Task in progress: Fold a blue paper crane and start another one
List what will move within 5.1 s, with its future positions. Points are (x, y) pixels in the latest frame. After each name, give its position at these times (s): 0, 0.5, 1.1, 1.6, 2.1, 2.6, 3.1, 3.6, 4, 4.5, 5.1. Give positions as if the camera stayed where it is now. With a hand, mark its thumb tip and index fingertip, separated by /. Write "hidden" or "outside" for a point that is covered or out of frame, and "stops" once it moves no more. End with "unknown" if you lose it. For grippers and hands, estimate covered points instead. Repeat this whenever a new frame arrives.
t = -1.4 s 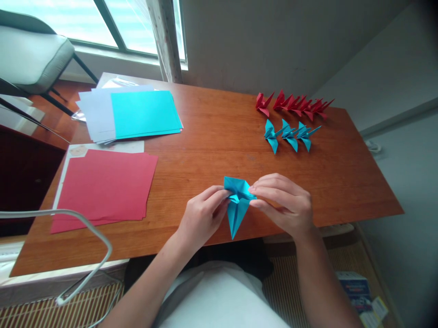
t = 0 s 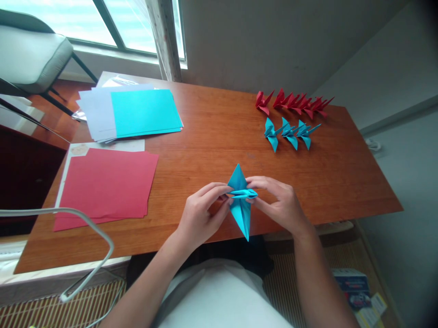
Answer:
partly folded blue paper crane: (240, 197) (240, 195) (240, 196) (236, 191) (234, 182) (248, 195) (244, 192) (234, 187) (233, 191) (235, 190) (230, 197)
left hand: (231, 201)/(236, 194) (233, 203)/(232, 197) (230, 202)/(234, 202) (232, 201)/(232, 195) (233, 200)/(228, 183) (228, 200)/(236, 196) (226, 197)/(230, 197) (225, 195)/(229, 194) (225, 195)/(230, 194) (225, 195)/(230, 193) (230, 204)/(225, 196)
right hand: (249, 199)/(247, 190) (247, 196)/(248, 191) (252, 197)/(248, 197) (243, 200)/(242, 191) (241, 193)/(249, 174) (239, 201)/(240, 184) (243, 202)/(246, 176) (235, 196)/(232, 196) (239, 195)/(234, 194) (241, 198)/(237, 196) (242, 207)/(243, 197)

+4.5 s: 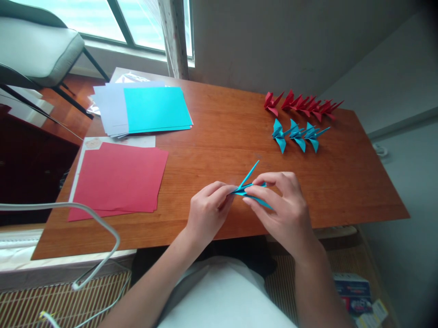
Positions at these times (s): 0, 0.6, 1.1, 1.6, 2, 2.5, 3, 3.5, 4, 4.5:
partly folded blue paper crane: (244, 189) (241, 196) (238, 198) (243, 207) (249, 212) (245, 203) (245, 199) (244, 196) stops
left hand: (233, 193)/(239, 192) (240, 202)/(235, 194) (246, 210)/(244, 201) (238, 204)/(246, 198) (244, 210)/(250, 196) (241, 206)/(246, 202) (232, 199)/(241, 192) (231, 198)/(240, 189) stops
right hand: (251, 197)/(247, 195) (252, 206)/(255, 196) (255, 206)/(251, 209) (259, 203)/(254, 208) (261, 204)/(257, 208) (255, 208)/(251, 209) (264, 195)/(263, 198) (261, 200)/(259, 199) (261, 200)/(261, 195) (263, 194)/(262, 191)

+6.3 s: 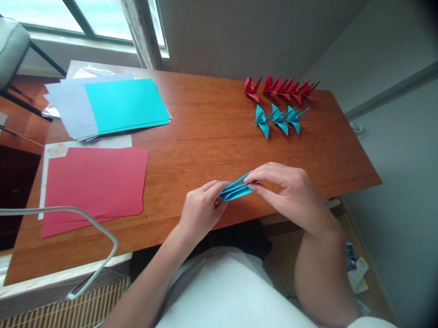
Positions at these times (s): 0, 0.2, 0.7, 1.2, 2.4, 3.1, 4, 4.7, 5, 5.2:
partly folded blue paper crane: (236, 189) (237, 187) (229, 178) (227, 177) (228, 183) (226, 145) (230, 138) (221, 120) (224, 120) (228, 127)
left hand: (223, 197)/(232, 190) (224, 197)/(232, 193) (231, 193)/(229, 193) (226, 184)/(224, 187) (233, 190)/(221, 196) (234, 147)/(226, 161) (235, 137)/(227, 145) (222, 124)/(219, 136) (232, 136)/(227, 143) (234, 139)/(227, 147)
right hand: (252, 185)/(246, 187) (254, 179)/(246, 177) (230, 185)/(230, 183) (228, 185)/(226, 179) (224, 158)/(234, 174) (229, 132)/(233, 153) (226, 110)/(231, 127) (222, 119)/(222, 133) (225, 115)/(230, 136) (229, 112)/(231, 129)

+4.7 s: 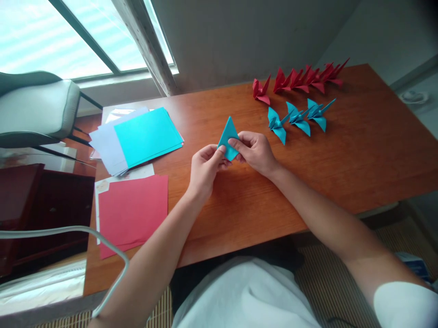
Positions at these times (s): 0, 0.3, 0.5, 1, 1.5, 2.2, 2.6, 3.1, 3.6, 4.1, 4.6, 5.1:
partly folded blue paper crane: (229, 140) (232, 140) (237, 146) (230, 145) (225, 143) (226, 144) (223, 154) (221, 142) stops
left hand: (231, 146)/(230, 155) (242, 156)/(239, 161) (245, 159)/(239, 165) (228, 146)/(231, 159) (223, 144)/(227, 155) (226, 148)/(224, 151) (222, 145)/(221, 151) (220, 144)/(217, 146) (225, 147)/(222, 147) stops
right hand: (229, 141)/(233, 151) (232, 138)/(241, 154) (236, 134)/(242, 147) (227, 143)/(233, 152) (227, 143)/(228, 147) (228, 141)/(232, 147) (226, 147)/(229, 151) (235, 141)/(231, 139) (230, 147)/(227, 146) (223, 155)/(222, 147) stops

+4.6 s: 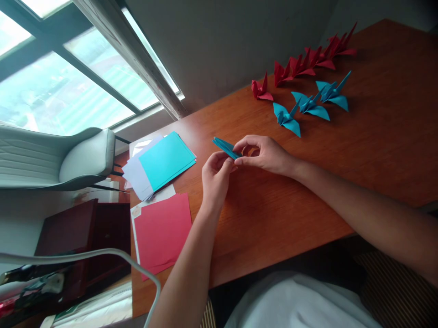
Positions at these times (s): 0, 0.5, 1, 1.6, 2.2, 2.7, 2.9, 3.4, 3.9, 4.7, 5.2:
partly folded blue paper crane: (227, 149) (228, 149) (228, 149) (231, 147) (227, 151) (229, 153) (230, 152) (224, 153) (230, 152) (234, 150) (240, 152)
right hand: (234, 163)/(234, 154) (235, 165)/(234, 153) (240, 155)/(233, 145) (241, 143)/(241, 142) (239, 148)/(238, 147) (238, 155)/(236, 152) (238, 155)/(237, 154) (237, 166)/(230, 162) (237, 154)/(235, 156) (233, 161)/(236, 159) (238, 154)/(240, 151)

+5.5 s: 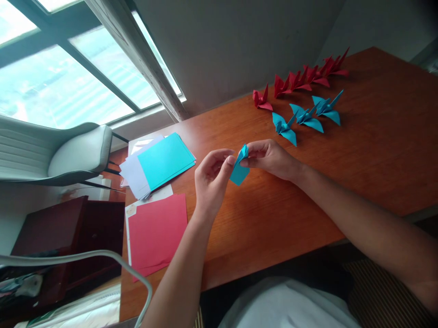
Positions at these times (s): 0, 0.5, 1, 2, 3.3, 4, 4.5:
partly folded blue paper crane: (240, 167) (241, 183) (242, 184) (244, 162) (235, 155) (247, 162) (239, 157)
left hand: (237, 157)/(237, 156) (245, 170)/(241, 168) (240, 169)/(239, 169) (250, 167)/(244, 172) (232, 155)/(240, 166) (252, 168)/(250, 175) (242, 165)/(242, 170)
right hand: (240, 167)/(239, 163) (243, 185)/(236, 180) (242, 186)/(235, 181) (244, 145)/(248, 150) (236, 156)/(246, 162) (259, 125)/(256, 139) (244, 144)/(243, 147)

